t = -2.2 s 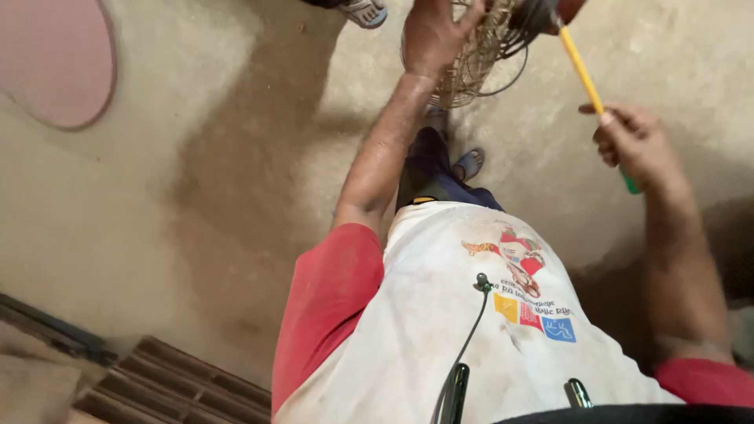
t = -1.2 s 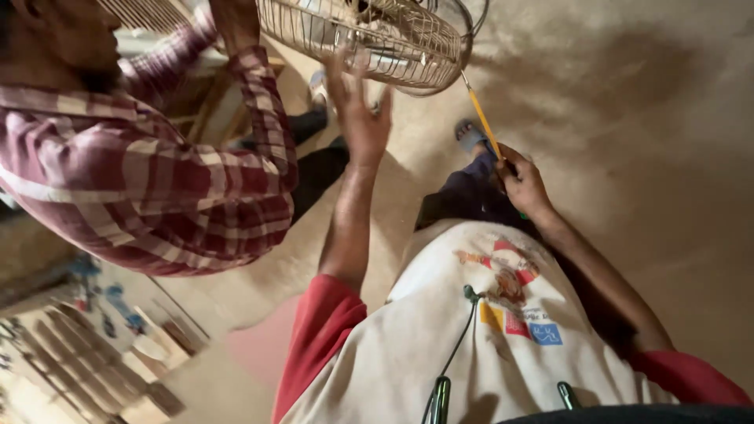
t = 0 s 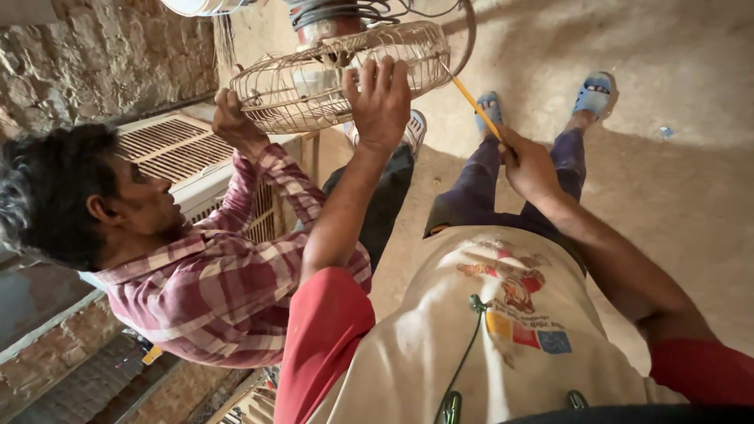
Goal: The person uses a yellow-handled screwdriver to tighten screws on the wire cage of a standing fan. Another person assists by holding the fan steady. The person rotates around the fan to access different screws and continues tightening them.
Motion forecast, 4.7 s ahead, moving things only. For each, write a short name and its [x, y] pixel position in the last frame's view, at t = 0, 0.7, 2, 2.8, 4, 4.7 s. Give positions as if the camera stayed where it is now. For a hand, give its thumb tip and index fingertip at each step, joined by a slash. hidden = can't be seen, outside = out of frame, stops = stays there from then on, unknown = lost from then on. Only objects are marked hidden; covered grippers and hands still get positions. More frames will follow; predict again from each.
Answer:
yellow screwdriver with green handle: [483, 115] [487, 112] [496, 84] stops
standing fan with wire cage and red motor: [336, 68] [343, 58] [343, 51] [341, 49] [333, 49] [335, 45]
left hand: [399, 75]/[399, 63] [396, 67]/[395, 56] [404, 67]/[401, 56] [408, 71]/[402, 59] [401, 65]/[397, 50] [402, 53]/[400, 45]
right hand: [501, 148]/[494, 124] [504, 147]/[499, 123] [535, 120]/[519, 93] [538, 119]/[522, 95] [533, 119]/[523, 96] [533, 123]/[523, 98]

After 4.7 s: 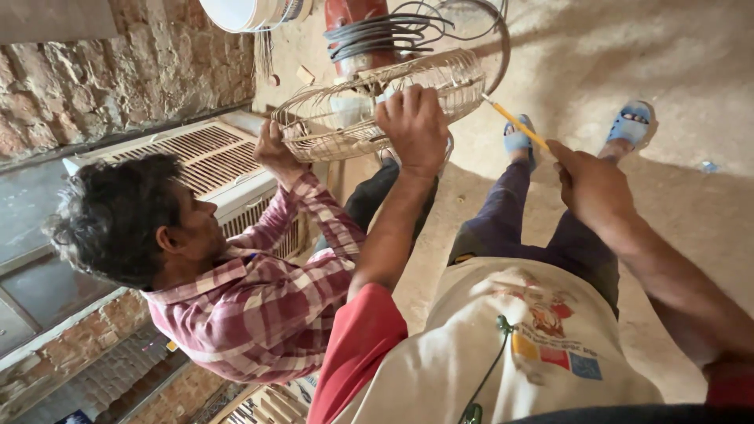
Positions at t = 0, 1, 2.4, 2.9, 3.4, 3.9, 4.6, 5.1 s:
yellow screwdriver with green handle: [528, 133] [529, 126] [528, 127] [530, 125] [527, 124] [525, 124] [521, 125] [497, 148]
right hand: [560, 169]/[551, 144] [559, 163]/[551, 137] [554, 165]/[546, 136] [556, 164]/[548, 135] [553, 163]/[545, 135] [550, 163]/[542, 132] [551, 173]/[542, 134] [519, 193]/[513, 154]

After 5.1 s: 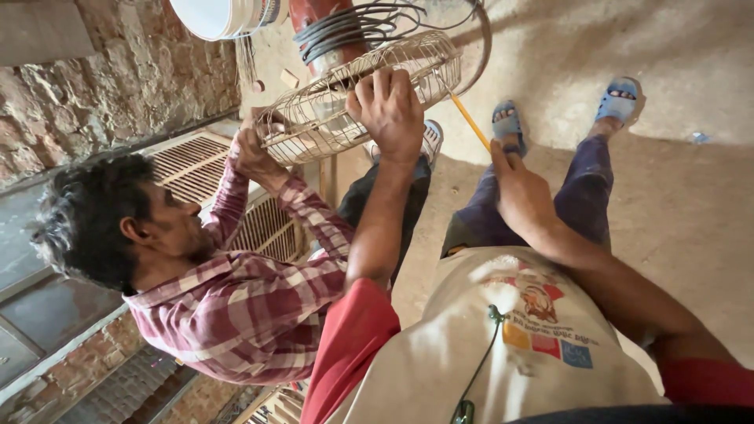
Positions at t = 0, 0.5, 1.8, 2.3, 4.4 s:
yellow screwdriver with green handle: [481, 137] [495, 119] [540, 28] [497, 90] [476, 143]
standing fan with wire cage and red motor: [350, 85] [348, 84] [353, 82] [357, 76] [356, 112]
left hand: [406, 84]/[404, 75] [407, 84]/[404, 75] [406, 87]/[407, 79] [403, 83]/[402, 74] [355, 62]/[350, 75]
right hand: [506, 181]/[497, 141] [522, 174]/[514, 131] [578, 25]/[551, 19] [537, 124]/[521, 96] [519, 168]/[495, 141]

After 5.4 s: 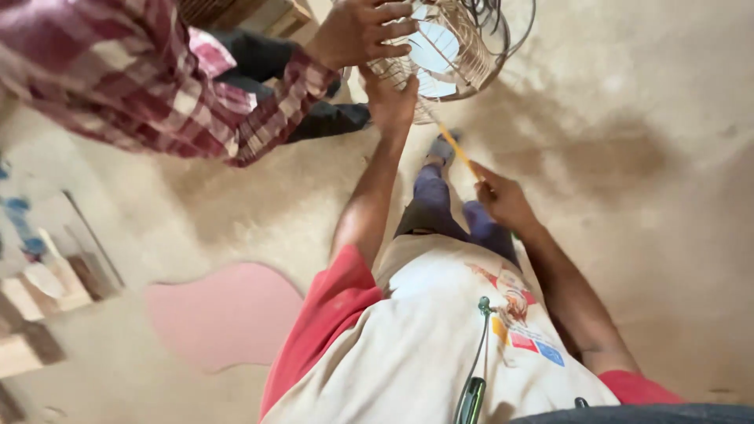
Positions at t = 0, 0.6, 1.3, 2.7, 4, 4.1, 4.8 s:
yellow screwdriver with green handle: [463, 157] [492, 133] [575, 152] outside outside outside outside
standing fan with wire cage and red motor: [436, 47] [420, 18] outside outside outside outside outside
left hand: [418, 77]/[362, 63] [406, 78]/[367, 60] [414, 76]/[357, 48] [404, 82]/[360, 88] [444, 59]/[451, 74] [450, 34]/[449, 66] [463, 38]/[469, 71]
right hand: [478, 187]/[475, 162] [500, 165]/[501, 142] [573, 183]/[574, 176] outside outside outside outside

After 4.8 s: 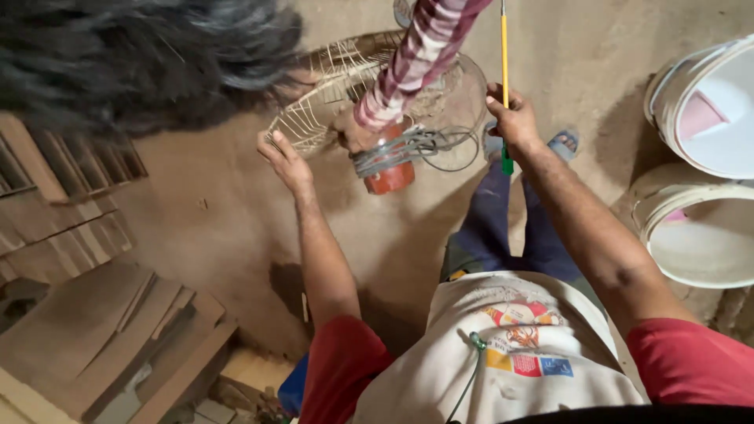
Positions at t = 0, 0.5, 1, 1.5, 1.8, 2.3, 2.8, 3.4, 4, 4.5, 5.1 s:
yellow screwdriver with green handle: [505, 77] [488, 65] [490, 62] [502, 66] [499, 78] [529, 88] [535, 96] [559, 75] [537, 80] [494, 85] [482, 88]
standing fan with wire cage and red motor: [371, 112] [429, 103] [418, 93] [399, 105] [379, 120] [380, 124] [374, 128] [366, 138] [373, 149] stops
left hand: [277, 134]/[264, 130] [281, 133]/[265, 132] [282, 115]/[267, 111] [285, 133]/[272, 129] [299, 170]/[283, 169] [488, 111]/[474, 107] [487, 98]/[474, 95] [468, 108]/[472, 104] [479, 114]/[488, 113] [489, 112]/[499, 113] [483, 104]/[484, 104]
right hand: [487, 98]/[488, 87] [473, 83]/[473, 79] [471, 73]/[471, 76] [484, 81]/[488, 88] [486, 88]/[482, 97] [523, 94]/[510, 107] [522, 110]/[518, 104] [553, 99]/[549, 92] [537, 102]/[533, 99] [494, 97]/[484, 87] [487, 106]/[474, 102]

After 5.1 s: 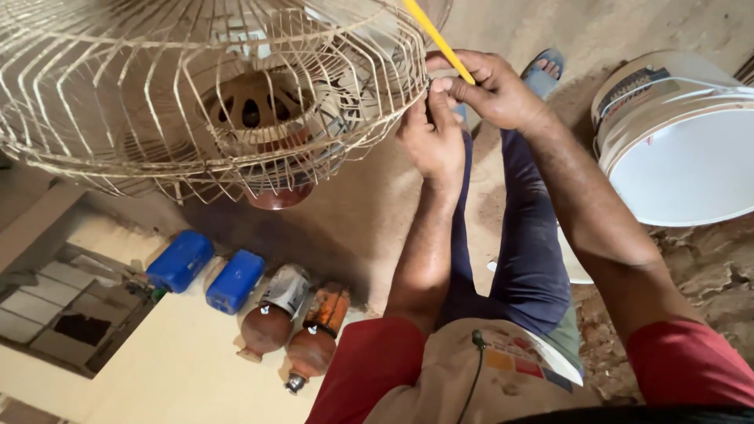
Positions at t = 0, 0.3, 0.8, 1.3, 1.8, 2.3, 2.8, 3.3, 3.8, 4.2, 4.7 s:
yellow screwdriver with green handle: [445, 49] [452, 41] [436, 53] [442, 52] [454, 61] [473, 72] [480, 84] [482, 84] [494, 78] [495, 79] [493, 89]
standing fan with wire cage and red motor: [242, 104] [245, 93] [245, 96] [252, 92] [250, 106] [258, 109] [257, 109] [258, 92] [254, 86] [253, 78] [247, 87]
left hand: [438, 86]/[439, 81] [442, 88]/[438, 85] [433, 93]/[434, 90] [431, 112]/[437, 95] [449, 107]/[433, 98] [440, 113]/[433, 100] [442, 110]/[437, 97] [424, 98]/[419, 81] [416, 93]/[414, 77] [423, 93]/[418, 74] [429, 98]/[429, 82]
right hand: [443, 87]/[426, 69] [447, 80]/[429, 59] [441, 86]/[427, 63] [446, 84]/[430, 64] [448, 95]/[437, 72] [441, 100]/[439, 73] [449, 100]/[443, 90] [458, 86]/[451, 73] [445, 83]/[452, 62] [442, 83]/[450, 66] [445, 109]/[445, 94]

